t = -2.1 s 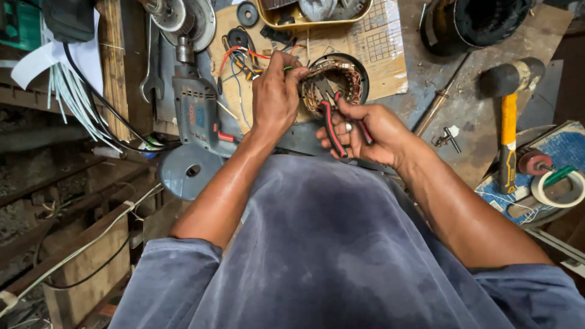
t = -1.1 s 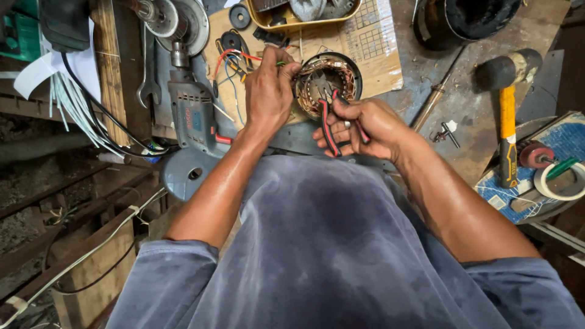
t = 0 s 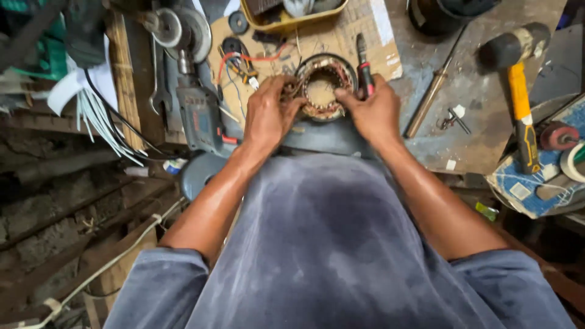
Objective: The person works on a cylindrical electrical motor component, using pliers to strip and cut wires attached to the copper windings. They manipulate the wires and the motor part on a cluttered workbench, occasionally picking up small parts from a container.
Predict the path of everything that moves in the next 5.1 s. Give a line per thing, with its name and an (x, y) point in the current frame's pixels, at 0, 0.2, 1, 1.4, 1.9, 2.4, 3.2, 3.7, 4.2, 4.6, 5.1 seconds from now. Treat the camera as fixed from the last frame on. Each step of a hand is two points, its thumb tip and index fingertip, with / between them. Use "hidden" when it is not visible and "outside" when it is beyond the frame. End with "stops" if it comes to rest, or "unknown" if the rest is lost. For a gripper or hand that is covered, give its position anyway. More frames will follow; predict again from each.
red and black cutting pliers: (364, 69) (359, 65) (346, 52) (366, 81) (330, 110) (329, 109) (328, 109) (337, 101) (329, 109) (361, 52) (320, 52)
left hand: (307, 99)/(295, 82) (300, 95)/(293, 89) (289, 83)/(298, 73) (305, 91)/(297, 87) (296, 85)/(288, 86) (294, 87)/(286, 87) (289, 88)/(281, 89) (292, 91)/(287, 89) (290, 82)/(286, 77) (303, 88)/(302, 87) (298, 85)/(299, 83)
right hand: (338, 93)/(361, 95) (341, 90)/(361, 89) (346, 72)/(354, 60) (352, 83)/(357, 94) (328, 114)/(338, 130) (327, 105)/(336, 125) (328, 108)/(336, 128) (331, 89)/(350, 106) (329, 108)/(333, 124) (338, 76)/(367, 66) (331, 83)/(332, 60)

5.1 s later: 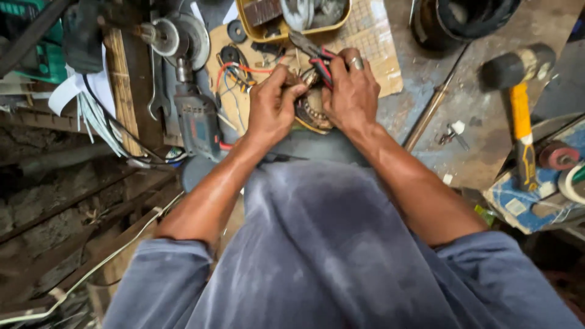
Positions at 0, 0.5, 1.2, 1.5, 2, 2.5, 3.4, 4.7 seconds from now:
red and black cutting pliers: (317, 57) (318, 59) (321, 122) (322, 119) (333, 113) (326, 122) (328, 119) (323, 120)
left hand: (294, 90)/(295, 89) (270, 74)/(267, 74) (283, 87)/(281, 86) (285, 87)/(280, 87) (293, 66)/(287, 66) (283, 74)/(279, 81) (290, 80)/(283, 79) (284, 77)/(278, 84)
right hand: (328, 88)/(330, 65) (329, 78)/(333, 66) (324, 129)/(327, 145) (318, 123)/(328, 145) (335, 121)/(329, 133) (330, 121)/(331, 140) (333, 125)/(332, 139) (321, 127)/(321, 140)

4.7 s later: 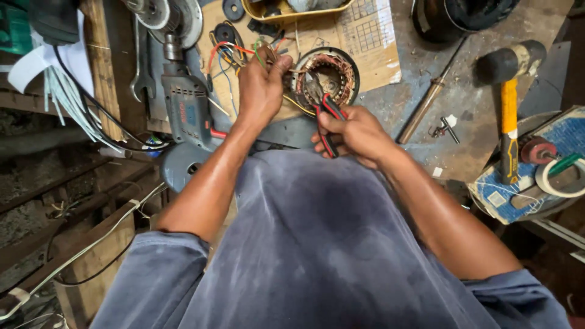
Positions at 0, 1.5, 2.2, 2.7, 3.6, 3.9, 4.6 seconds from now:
red and black cutting pliers: (324, 108) (356, 53) (382, 74) (398, 87) (423, 154) (406, 145) (376, 129)
cylindrical motor stator with copper windings: (325, 80) (312, 82) (323, 81) (323, 81) (332, 87) (329, 84) (328, 90)
bundle of colored lead wires: (250, 52) (247, 52) (245, 30) (252, 48) (232, 45) stops
left hand: (285, 61)/(278, 67) (292, 60)/(288, 63) (337, 41)/(330, 45) (260, 52)/(211, 0) (320, 109)/(313, 109) (320, 101)/(313, 102) (305, 83)/(287, 52)
right hand: (322, 115)/(320, 128) (345, 71)/(360, 67) (343, 48)/(352, 48) (386, 101)/(392, 110) (409, 160)/(412, 172) (393, 155)/(401, 162) (370, 158)/(379, 138)

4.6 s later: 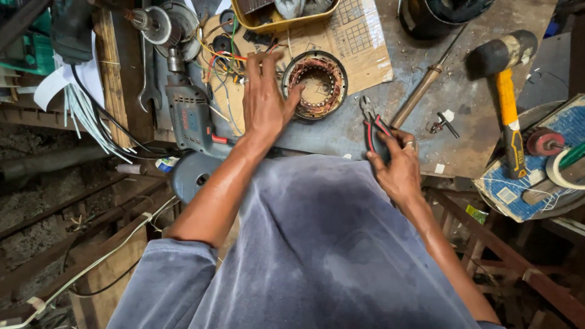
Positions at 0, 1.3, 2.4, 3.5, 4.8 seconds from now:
red and black cutting pliers: (374, 125) (359, 125) stops
cylindrical motor stator with copper windings: (314, 85) (292, 95) (269, 111) (233, 158) (271, 112)
left hand: (299, 85)/(279, 55) (292, 101)/(282, 72) (279, 114)/(269, 89) (276, 154)/(296, 135) (288, 84)/(333, 105)
right hand: (371, 155)/(379, 135) (338, 128)/(350, 101) (300, 140)/(319, 75) (369, 126)/(379, 78) (340, 153)/(365, 56)

